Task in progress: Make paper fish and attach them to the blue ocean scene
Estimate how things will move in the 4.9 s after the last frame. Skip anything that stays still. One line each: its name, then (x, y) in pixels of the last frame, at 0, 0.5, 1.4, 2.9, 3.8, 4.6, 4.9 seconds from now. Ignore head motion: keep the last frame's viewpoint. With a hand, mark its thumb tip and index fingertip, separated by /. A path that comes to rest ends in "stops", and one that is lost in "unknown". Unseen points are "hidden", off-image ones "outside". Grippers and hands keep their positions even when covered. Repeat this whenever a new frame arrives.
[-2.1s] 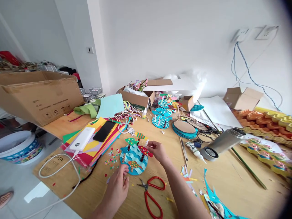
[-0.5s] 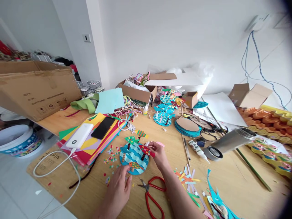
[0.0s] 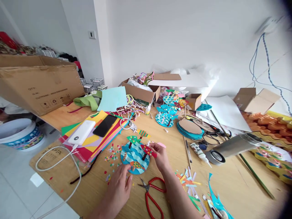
pink striped paper fish: (160, 145) (160, 145) (160, 145) (159, 145) (160, 146) (172, 156) (170, 157)
left hand: (129, 175)/(132, 167) (129, 175)/(132, 167) (129, 174)/(132, 167) (129, 178)/(131, 168) (140, 181)/(144, 174) (167, 156)/(173, 154) (161, 156)/(167, 161)
right hand: (147, 145)/(147, 148) (147, 145)/(147, 149) (146, 146)/(148, 147) (164, 149)/(161, 143) (166, 150)/(165, 152) (182, 154)/(178, 158) (180, 155)/(175, 160)

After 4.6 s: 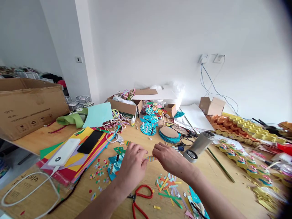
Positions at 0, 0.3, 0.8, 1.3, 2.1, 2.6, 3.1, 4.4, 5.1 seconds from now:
pink striped paper fish: (150, 158) (148, 159) (142, 148) (138, 147) (138, 150) (138, 147) (136, 148) (134, 151) (135, 150)
left hand: (145, 158)/(149, 155) (141, 160)/(145, 163) (138, 148)/(136, 149) (136, 147)/(134, 147) (127, 137)/(128, 136) (133, 136)/(135, 141) (136, 139)/(139, 143) (137, 139)/(138, 145) (138, 139)/(140, 146)
right hand: (158, 155)/(156, 160) (155, 155)/(152, 161) (151, 148)/(149, 148) (140, 150)/(141, 156) (148, 155)/(141, 151) (145, 150)/(141, 148) (143, 153)/(139, 150) (139, 156)/(135, 155) (139, 154)/(136, 154)

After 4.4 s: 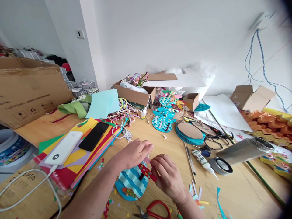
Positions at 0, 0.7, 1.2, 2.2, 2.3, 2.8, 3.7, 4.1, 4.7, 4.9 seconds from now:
left hand: (153, 146)/(154, 152) (154, 146)/(156, 153) (153, 146)/(154, 153) (145, 158)/(154, 148) stops
right hand: (154, 167)/(148, 165) (153, 163)/(150, 163) (153, 162)/(150, 161) (152, 162)/(150, 157) (152, 162)/(150, 157) (150, 160)/(149, 160) (151, 160)/(150, 153) stops

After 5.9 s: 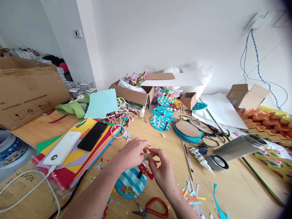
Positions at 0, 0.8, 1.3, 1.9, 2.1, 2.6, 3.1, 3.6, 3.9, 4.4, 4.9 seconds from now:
pink striped paper fish: (148, 156) (148, 154) (149, 156) (148, 156) (148, 155) (148, 153) (148, 154) (148, 154) (148, 154) (148, 154) (156, 146)
round blue ocean scene with paper fish: (130, 178) (130, 178) (130, 178) (130, 178) (130, 178) (130, 178) (130, 178) (130, 178) (130, 178) (132, 174) (144, 171)
left hand: (141, 154)/(152, 146) (141, 151)/(151, 146) (141, 151)/(152, 147) (140, 148)/(149, 142) (139, 145)/(147, 140) (137, 141)/(144, 136) (134, 131)/(136, 118) (107, 171)/(110, 168) (104, 192)/(106, 183) (118, 186)/(117, 173) (123, 181)/(127, 178)
right hand: (150, 158)/(148, 152) (149, 155)/(148, 152) (147, 156)/(148, 149) (147, 156)/(148, 150) (146, 156)/(147, 151) (155, 152)/(151, 149) (182, 151)/(173, 146) (161, 172)/(157, 170) (152, 169)/(147, 168) (148, 161)/(146, 166) (156, 155)/(156, 159)

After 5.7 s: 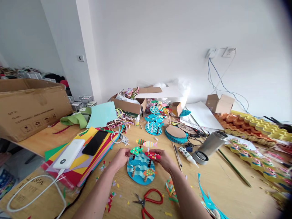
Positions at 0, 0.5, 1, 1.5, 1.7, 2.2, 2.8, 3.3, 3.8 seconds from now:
left hand: (132, 159)/(135, 155) (140, 151)/(138, 146) (143, 150)/(142, 147) (143, 149)/(142, 148) (142, 149)/(142, 148) (142, 149)/(142, 149) (142, 149)/(142, 148) stops

